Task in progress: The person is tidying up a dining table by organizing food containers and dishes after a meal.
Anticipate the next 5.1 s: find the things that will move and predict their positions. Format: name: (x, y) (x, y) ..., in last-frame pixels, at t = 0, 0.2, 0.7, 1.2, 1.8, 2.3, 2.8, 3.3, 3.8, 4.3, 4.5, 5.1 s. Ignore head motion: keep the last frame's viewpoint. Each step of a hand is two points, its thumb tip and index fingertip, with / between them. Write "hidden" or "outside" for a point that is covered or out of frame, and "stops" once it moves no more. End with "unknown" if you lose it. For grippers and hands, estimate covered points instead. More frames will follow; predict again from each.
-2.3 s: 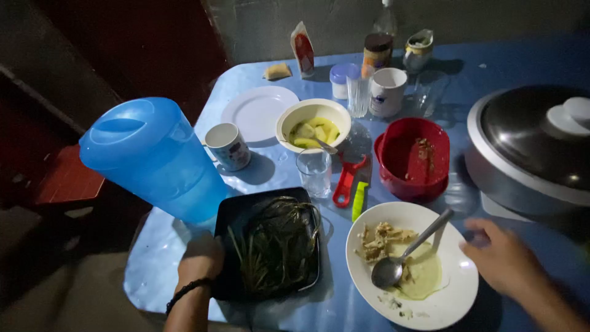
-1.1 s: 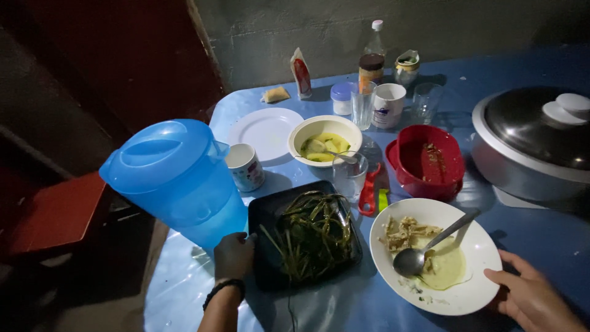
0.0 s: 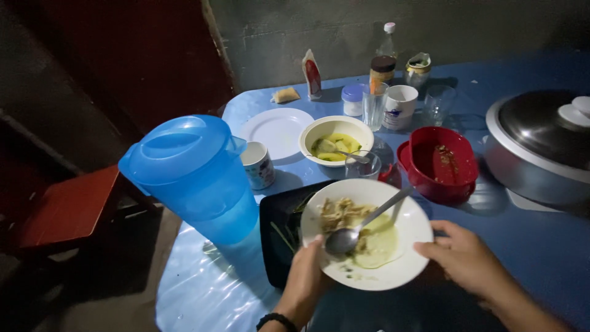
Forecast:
shallow white bowl: (367, 234) (338, 239) (309, 234) (299, 221) (295, 217) (289, 219) (282, 214) (282, 212) (283, 213) (282, 215) (284, 217) (282, 212)
metal eating spoon: (360, 226) (360, 226) (290, 246) (285, 222) (286, 215) (275, 208) (265, 224) (270, 233) (296, 231) (317, 223) (291, 220) (300, 234)
left hand: (317, 237)/(333, 235) (287, 242)/(303, 246) (258, 229)/(281, 230) (253, 208)/(272, 226) (265, 193)/(267, 198) (257, 198)/(258, 218) (249, 206)/(252, 214) (242, 190)/(252, 229) (241, 192)/(251, 213) (239, 192)/(252, 223) (246, 193)/(259, 219) (244, 191)/(255, 215)
right hand: (417, 247)/(422, 231) (388, 227)/(399, 199) (345, 242)/(332, 223) (343, 234)/(328, 230) (323, 234)/(308, 223) (309, 234)/(298, 216) (328, 250)/(312, 237) (337, 269)/(313, 248) (341, 262)/(323, 244) (349, 247)/(334, 232) (320, 245)/(312, 230) (336, 262)/(322, 241)

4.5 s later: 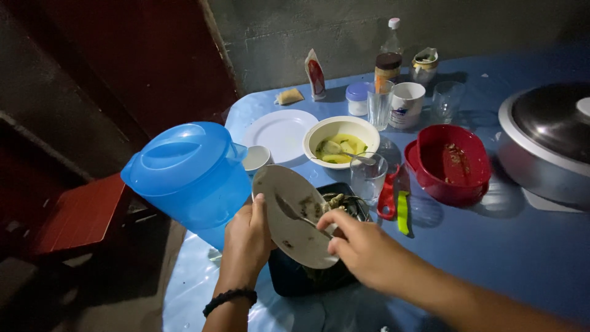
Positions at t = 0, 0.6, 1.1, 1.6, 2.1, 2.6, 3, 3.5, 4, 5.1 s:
shallow white bowl: (295, 217) (293, 212) (294, 214) (293, 215) (293, 216) (290, 215) (287, 214) (284, 214) (287, 216) (278, 214)
metal eating spoon: (304, 219) (315, 233) (331, 224) (332, 226) (304, 213) (312, 244) (318, 243) (332, 233) stops
left hand: (258, 193)/(271, 220) (256, 192)/(267, 215) (259, 191)/(270, 222) (262, 202)/(259, 208) (256, 194)/(266, 200) (256, 195)/(260, 212) (253, 194)/(256, 182) (248, 192)/(256, 214) (248, 198)/(256, 225) (237, 191)/(248, 218)
right hand: (332, 244)/(323, 229) (348, 260)/(334, 240) (355, 248)/(346, 233) (350, 243)/(341, 231) (328, 238)/(316, 224) (344, 269)/(329, 257) (353, 258)/(337, 252) (361, 257)/(350, 240) (343, 257)/(332, 239) (348, 256)/(338, 237)

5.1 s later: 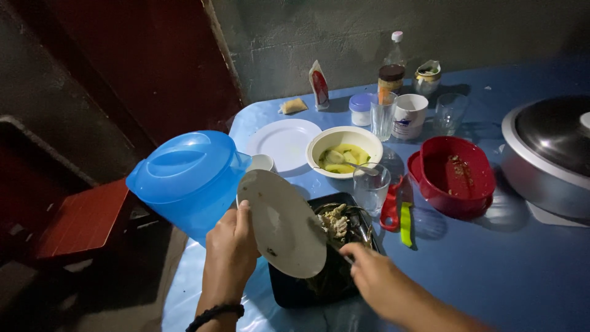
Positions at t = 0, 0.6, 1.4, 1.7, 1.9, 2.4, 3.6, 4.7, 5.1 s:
shallow white bowl: (282, 224) (284, 218) (285, 214) (284, 214) (283, 218) (292, 226) (299, 230) (295, 228) (291, 222)
metal eating spoon: (334, 245) (303, 251) (335, 231) (313, 261) (335, 234) (325, 224) (326, 215) (330, 228) (319, 240)
left hand: (242, 200)/(252, 227) (250, 203)/(256, 198) (247, 201)/(256, 191) (247, 203)/(256, 200) (245, 203)/(256, 202) (245, 207)/(265, 224) (254, 210)/(268, 209) (252, 206)/(261, 200) (246, 201)/(265, 216)
right hand: (352, 268)/(342, 248) (345, 264)/(329, 257) (362, 243)/(351, 237) (347, 280)/(331, 267) (362, 257)/(353, 243) (347, 246)/(337, 234) (338, 235)/(332, 223) (351, 249)/(339, 238) (344, 266)/(332, 253)

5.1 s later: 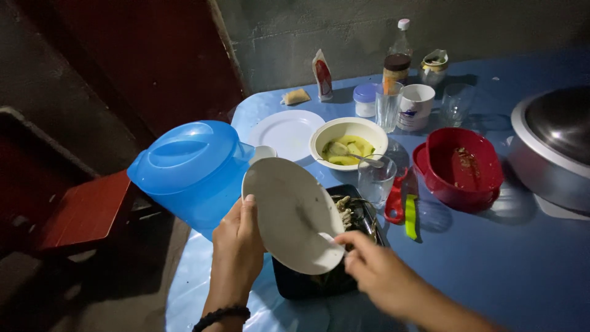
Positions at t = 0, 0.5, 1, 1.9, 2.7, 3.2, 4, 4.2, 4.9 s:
shallow white bowl: (293, 216) (294, 220) (288, 221) (290, 213) (318, 146) (301, 92) (285, 107) (282, 110) (281, 111)
metal eating spoon: (321, 233) (326, 219) (348, 230) (352, 211) (324, 180) (292, 117) stops
deep white soup bowl: (348, 144) (348, 144) (348, 144) (348, 144) (348, 144) (348, 144) (348, 144) (348, 144) (336, 96)
left hand: (247, 195)/(266, 210) (250, 197)/(266, 203) (250, 195)/(260, 193) (255, 198)/(257, 181) (277, 178)/(298, 177) (281, 119)/(287, 111) (279, 133)/(272, 133) (282, 136)/(277, 134) (331, 145)/(331, 146)
right hand: (347, 260)/(335, 246) (346, 245)/(335, 228) (369, 251)/(358, 237) (374, 238)/(362, 220) (341, 185)/(331, 163) (358, 139)/(365, 91) (360, 135)/(355, 129) (364, 129)/(357, 126) (381, 119)/(368, 115)

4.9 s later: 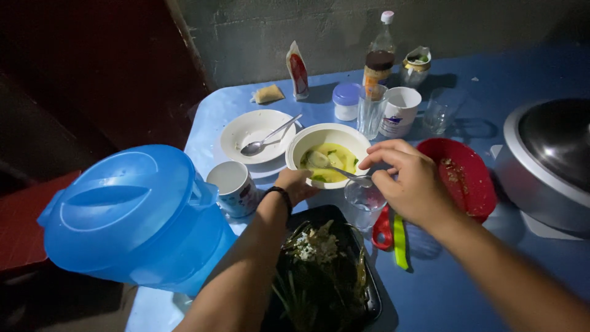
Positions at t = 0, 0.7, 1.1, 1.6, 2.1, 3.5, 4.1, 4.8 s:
deep white soup bowl: (329, 156) (319, 131) (319, 171) outside outside outside (453, 323) outside
left hand: (312, 170)/(312, 169) (295, 142)/(276, 145) (276, 158)/(273, 155) (305, 260)/(303, 244) outside/(356, 308) outside outside (349, 329)/(312, 288)
right hand: (379, 172)/(364, 165) (421, 173)/(404, 166) (426, 174)/(411, 161) (442, 244)/(445, 205) (491, 317)/(490, 280) (517, 329)/(514, 296) (504, 321)/(503, 291) outside/(420, 301)

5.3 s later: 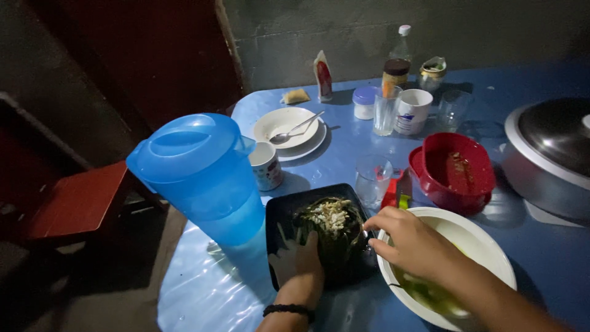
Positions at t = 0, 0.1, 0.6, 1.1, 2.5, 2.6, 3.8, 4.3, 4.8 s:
bunch of green leaves and stalks: (325, 232) (324, 232) (325, 204) (307, 154) (311, 174) (310, 174) (328, 141) (339, 147) (307, 175)
left hand: (309, 253)/(311, 238) (305, 248)/(308, 242) (304, 213)/(312, 192) (297, 162)/(301, 141) (312, 185)/(308, 155) (310, 184)/(297, 152) (351, 220)/(342, 189) (309, 200)/(312, 202) (320, 168)/(318, 167)
right hand: (373, 244)/(365, 226) (370, 245)/(362, 230) (373, 231)/(364, 215) (350, 222)/(348, 194) (306, 210)/(312, 139) (309, 202)/(308, 152) (321, 138)/(319, 134) (341, 163)/(341, 155) (314, 196)/(317, 177)

